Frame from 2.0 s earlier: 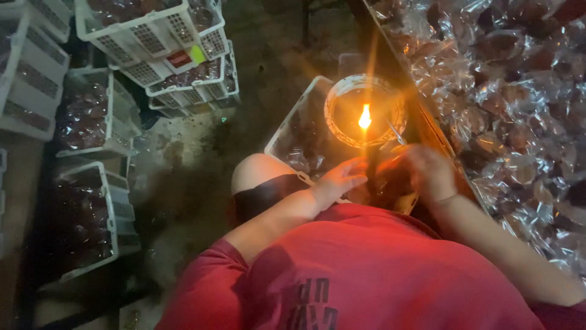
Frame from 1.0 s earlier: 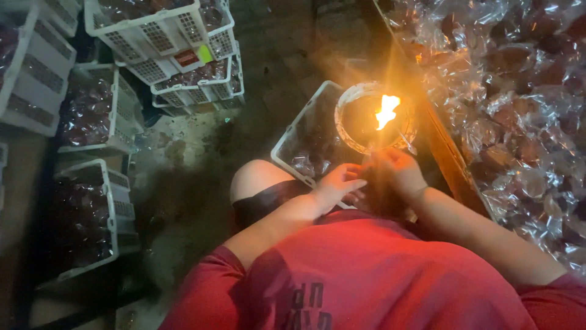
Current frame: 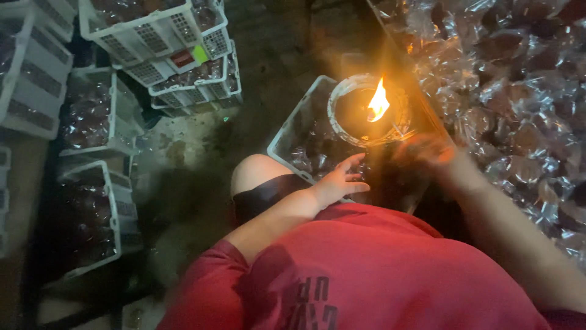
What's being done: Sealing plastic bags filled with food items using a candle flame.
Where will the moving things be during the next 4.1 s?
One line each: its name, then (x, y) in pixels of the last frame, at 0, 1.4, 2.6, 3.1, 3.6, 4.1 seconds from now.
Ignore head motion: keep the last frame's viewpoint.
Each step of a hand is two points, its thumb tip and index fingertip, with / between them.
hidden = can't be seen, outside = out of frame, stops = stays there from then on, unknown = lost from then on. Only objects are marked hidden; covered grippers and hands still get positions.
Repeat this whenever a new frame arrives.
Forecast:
clear plastic bag of brown food: (403, 163) (378, 172) hidden hidden hidden hidden
clear plastic bag of brown food: hidden hidden hidden hidden (461, 121) (396, 170)
left hand: (369, 188)/(364, 155) (363, 177)/(358, 161) (348, 175)/(345, 165) (348, 175)/(346, 165) (349, 176)/(347, 166) (361, 178)/(360, 157)
right hand: (408, 160)/(398, 158) (370, 152)/(372, 157) (456, 132)/(474, 126) (543, 98)/(546, 112) (456, 134)/(470, 109) (407, 155)/(400, 161)

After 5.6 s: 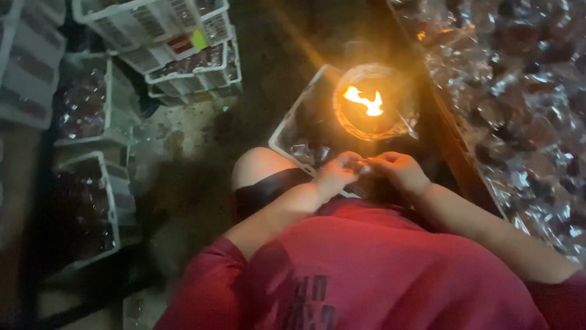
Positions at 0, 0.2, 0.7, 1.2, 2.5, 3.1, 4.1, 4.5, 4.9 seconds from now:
clear plastic bag of brown food: hidden hidden (486, 138) (388, 169) (379, 154) (360, 167) hidden hidden hidden
clear plastic bag of brown food: hidden hidden hidden hidden hidden hidden (373, 173) (359, 175) (381, 153)
left hand: (361, 177)/(362, 160) (367, 178)/(366, 168) (359, 173)/(356, 161) (366, 172)/(369, 153) (357, 155)/(354, 149) (356, 175)/(355, 156) (362, 163)/(363, 156) (352, 150)/(350, 150) (345, 144)/(347, 143)
right hand: (370, 161)/(373, 166) (379, 156)/(380, 155) (487, 156)/(496, 142) (398, 176)/(396, 134) (376, 128)/(380, 135) (403, 130)/(407, 130) (373, 156)/(374, 165) (360, 167)/(363, 169) (381, 130)/(384, 135)

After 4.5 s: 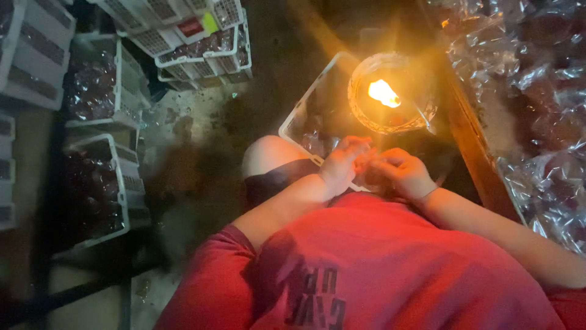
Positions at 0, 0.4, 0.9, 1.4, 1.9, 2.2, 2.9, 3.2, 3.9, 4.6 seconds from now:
clear plastic bag of brown food: (372, 171) (395, 149) (377, 174) hidden hidden hidden hidden hidden hidden hidden
clear plastic bag of brown food: hidden hidden hidden (564, 119) (408, 161) (378, 175) (382, 177) (383, 169) (377, 171) (396, 142)
left hand: (367, 144)/(364, 144) (359, 138)/(361, 136) (369, 172)/(381, 159) (369, 162)/(361, 152) (384, 172)/(385, 150) (380, 170)/(380, 155) (383, 183)/(383, 161) (382, 164)/(382, 151) (377, 152)/(375, 153) (373, 150)/(368, 140)
right hand: (373, 162)/(376, 164) (398, 125)/(401, 130) (383, 161)/(383, 157) (552, 136)/(579, 107) (399, 161)/(406, 133) (391, 159)/(390, 159) (377, 175)/(384, 169) (393, 166)/(399, 152) (384, 155)/(383, 153) (399, 123)/(398, 128)

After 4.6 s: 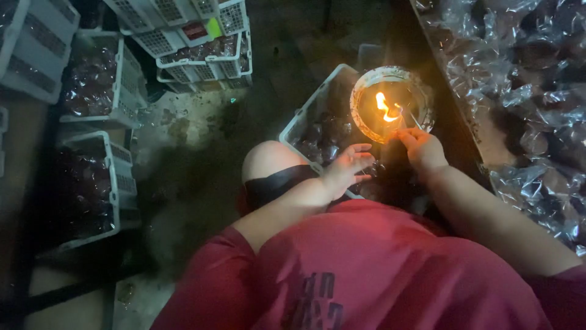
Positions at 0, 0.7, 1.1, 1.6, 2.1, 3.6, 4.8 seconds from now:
clear plastic bag of brown food: hidden hidden (532, 123) (382, 178) (378, 179) hidden hidden
clear plastic bag of brown food: hidden hidden hidden hidden hidden (516, 123) (391, 156)
left hand: (373, 156)/(367, 147) (363, 167)/(351, 152) (374, 170)/(373, 161) (379, 166)/(380, 158) (377, 158)/(379, 163) (361, 167)/(349, 141) (360, 145)/(360, 138)
right hand: (398, 132)/(397, 136) (483, 125)/(485, 122) (513, 129)/(559, 112) (387, 158)/(390, 164) (387, 157)/(389, 157) (499, 120)/(521, 107) (393, 149)/(394, 155)

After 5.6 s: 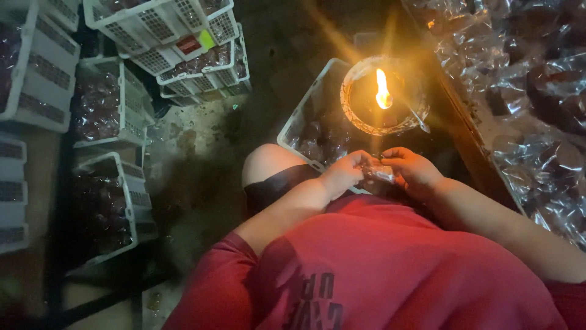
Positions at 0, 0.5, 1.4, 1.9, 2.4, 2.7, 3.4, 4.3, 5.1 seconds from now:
clear plastic bag of brown food: hidden hidden outside (397, 173) (395, 169) (376, 172) (391, 158) hidden hidden
clear plastic bag of brown food: hidden hidden hidden hidden hidden hidden hidden (538, 139) (381, 176)
left hand: (375, 174)/(375, 166) (355, 162)/(355, 154) (370, 161)/(371, 156) (387, 175)/(385, 159) (386, 175)/(384, 156) (373, 150)/(371, 152) (378, 164)/(373, 149) (366, 163)/(365, 156) (378, 161)/(379, 156)
right hand: (376, 163)/(381, 156) outside outside (390, 171)/(391, 161) (401, 143)/(403, 147) (374, 166)/(376, 185) (393, 141)/(393, 147) (523, 136)/(535, 128) (382, 171)/(380, 179)

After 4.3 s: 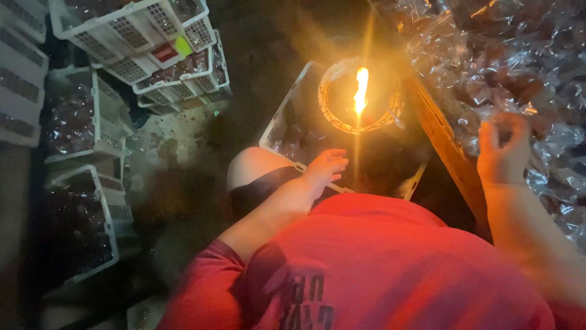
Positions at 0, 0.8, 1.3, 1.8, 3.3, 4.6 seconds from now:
clear plastic bag of brown food: (502, 128) (361, 172) (373, 140) (362, 169) hidden hidden
clear plastic bag of brown food: hidden hidden hidden hidden (367, 172) (356, 160)
left hand: (346, 160)/(345, 154) (357, 158)/(358, 153) (347, 147)/(345, 142) (351, 171)/(359, 161) (364, 164)/(363, 165) (358, 168)/(349, 145)
right hand: (488, 126)/(498, 118) (360, 168)/(359, 175) (374, 128)/(376, 125) (369, 151)/(373, 148) (362, 157)/(369, 152) (358, 151)/(359, 153)

